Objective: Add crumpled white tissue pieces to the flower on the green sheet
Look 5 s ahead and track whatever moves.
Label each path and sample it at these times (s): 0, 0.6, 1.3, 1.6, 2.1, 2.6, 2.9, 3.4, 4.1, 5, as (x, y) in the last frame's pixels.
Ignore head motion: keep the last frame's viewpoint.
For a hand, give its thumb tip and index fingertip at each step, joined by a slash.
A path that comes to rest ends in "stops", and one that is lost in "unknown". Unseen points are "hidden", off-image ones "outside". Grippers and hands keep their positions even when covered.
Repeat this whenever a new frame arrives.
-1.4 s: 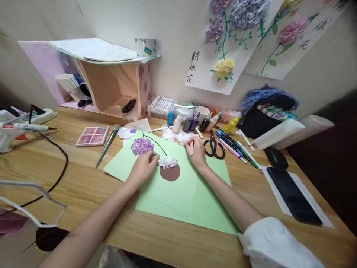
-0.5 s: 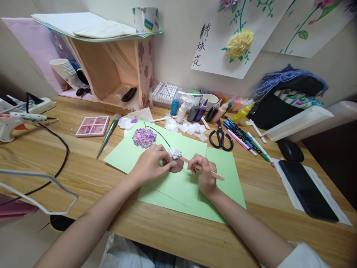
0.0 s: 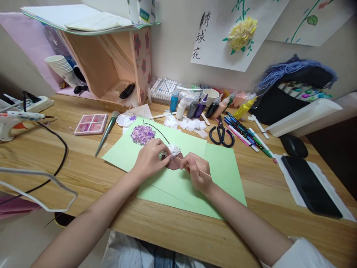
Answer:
wooden craft stick: (194, 167) (192, 162) (192, 162) (192, 158) (216, 139) (215, 140) (212, 146) (220, 147) (204, 151) (202, 151)
white tissue piece: hidden hidden hidden hidden (203, 132) (201, 136) (190, 142) (188, 152) (181, 150) (179, 150)
left hand: (170, 155)/(169, 156) (160, 143)/(160, 149) (158, 143)/(159, 149) (158, 144)/(159, 149) (158, 143)/(159, 148) (159, 142)/(160, 147) (171, 147)/(173, 145) (186, 147)/(183, 150) (181, 143)/(179, 145) (160, 139)/(163, 142)
right hand: (190, 158)/(182, 171) (188, 153)/(182, 167) (187, 153)/(182, 168) (185, 148)/(182, 165) (209, 132)/(207, 133) (206, 136)/(209, 137) (195, 142)/(202, 141) (222, 134)/(206, 139) (203, 139)/(193, 154) (199, 140)/(192, 156)

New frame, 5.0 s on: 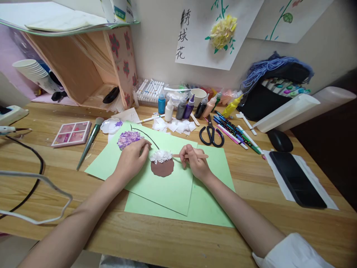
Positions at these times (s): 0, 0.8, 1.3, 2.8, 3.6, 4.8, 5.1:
wooden craft stick: (190, 156) (188, 160) (197, 156) (195, 138) (195, 165) (191, 168) (190, 165)
white tissue piece: hidden hidden hidden (180, 136) (171, 170) (169, 164) (166, 161)
left hand: (147, 146)/(151, 148) (148, 150)/(152, 151) (148, 150)/(152, 151) (148, 149)/(151, 152) (170, 172)/(170, 174) (167, 160)/(165, 162) (158, 150)/(160, 154)
right hand: (187, 145)/(181, 162) (185, 151)/(180, 168) (200, 142)/(190, 160) (184, 137)/(193, 136) (198, 151)/(187, 170) (189, 158)/(182, 174) (187, 153)/(182, 170)

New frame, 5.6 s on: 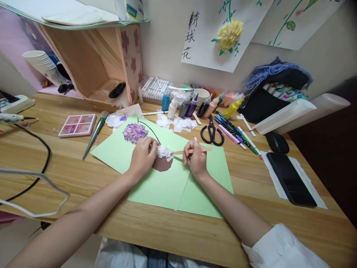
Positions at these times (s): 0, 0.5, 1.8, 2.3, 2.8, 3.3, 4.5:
wooden craft stick: (192, 151) (190, 148) (192, 151) (190, 148) (208, 143) (186, 137) (198, 163)
white tissue piece: hidden hidden hidden hidden hidden (177, 127) (173, 169)
left hand: (155, 142)/(159, 147) (155, 142)/(158, 147) (153, 142)/(157, 145) (154, 143)/(157, 145) (153, 141)/(156, 145) (148, 142)/(152, 142) (170, 165)/(169, 168)
right hand: (195, 137)/(187, 156) (193, 135)/(185, 153) (194, 136)/(187, 156) (193, 135)/(185, 153) (203, 131)/(196, 141) (182, 132)/(180, 134) (199, 149)/(190, 169)

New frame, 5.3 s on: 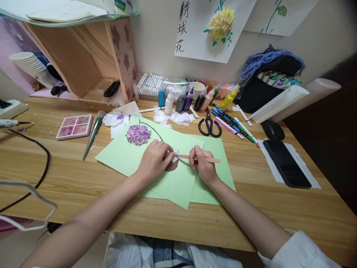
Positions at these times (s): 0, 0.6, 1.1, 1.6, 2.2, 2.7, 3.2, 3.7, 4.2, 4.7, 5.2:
wooden craft stick: (199, 159) (192, 145) (203, 147) (199, 172) (187, 118) (197, 121) (197, 122) (192, 127) (190, 125) (189, 126) (195, 127)
left hand: (173, 152)/(171, 155) (153, 139)/(157, 146) (153, 141)/(157, 148) (153, 144)/(156, 152) (154, 145)/(153, 154) (154, 144)/(156, 152) (154, 144)/(157, 152) (155, 144)/(157, 152) (155, 144)/(157, 152) (154, 144)/(157, 151) (156, 138)/(159, 139)
right hand: (195, 146)/(192, 165) (186, 133)/(189, 153) (198, 134)/(196, 155) (192, 169)/(183, 157) (181, 123)/(182, 123) (187, 120)/(192, 121) (185, 124)/(191, 123) (188, 126)/(186, 127) (181, 126)/(185, 125) (186, 127)/(184, 126) (179, 125)/(189, 129)

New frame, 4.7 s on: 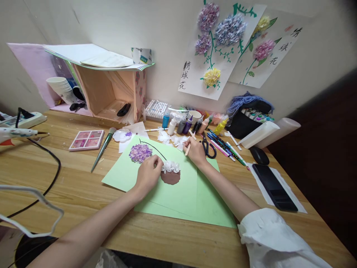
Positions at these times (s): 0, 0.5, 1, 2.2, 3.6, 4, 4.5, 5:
wooden craft stick: (189, 147) (196, 148) (192, 165) (193, 167) (186, 180) (182, 176) (183, 174) (187, 177)
white tissue piece: (181, 147) (180, 148) (173, 162) (174, 165) (155, 177) (163, 182) (166, 172) (164, 170)
left hand: (160, 160)/(162, 167) (163, 155)/(165, 156) (171, 160)/(170, 160) (172, 162)/(171, 168) (152, 174)/(152, 178) (160, 177)/(161, 181) (162, 168)/(161, 171) (160, 166)/(159, 169)
right hand: (186, 147)/(185, 146) (183, 146)/(191, 150) (176, 161)/(186, 164) (177, 169)/(185, 171) (183, 176)/(175, 187) (177, 170)/(172, 181) (179, 168)/(172, 178) (183, 171)/(175, 182)

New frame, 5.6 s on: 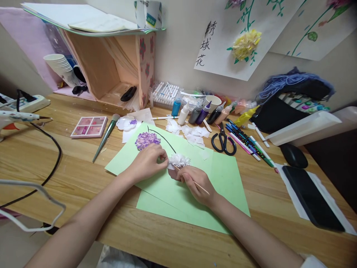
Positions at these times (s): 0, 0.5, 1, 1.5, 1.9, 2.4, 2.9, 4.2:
wooden craft stick: (192, 181) (194, 171) (197, 175) (194, 174) (220, 152) (218, 155) (202, 171) (198, 174)
white tissue piece: (204, 155) (204, 155) (204, 155) (204, 155) (208, 154) (202, 154) (182, 165) (176, 176)
left hand: (167, 160)/(165, 163) (166, 157)/(164, 161) (167, 157)/(165, 163) (167, 157)/(165, 163) (167, 157)/(165, 163) (166, 152)/(164, 159) (182, 167)/(177, 169) (174, 174)/(171, 176)
right hand: (185, 174)/(178, 182) (187, 164)/(182, 178) (190, 166)/(184, 180) (187, 167)/(182, 182) (213, 147)/(209, 150) (206, 151)/(212, 154) (187, 167)/(194, 169) (187, 166)/(185, 180)

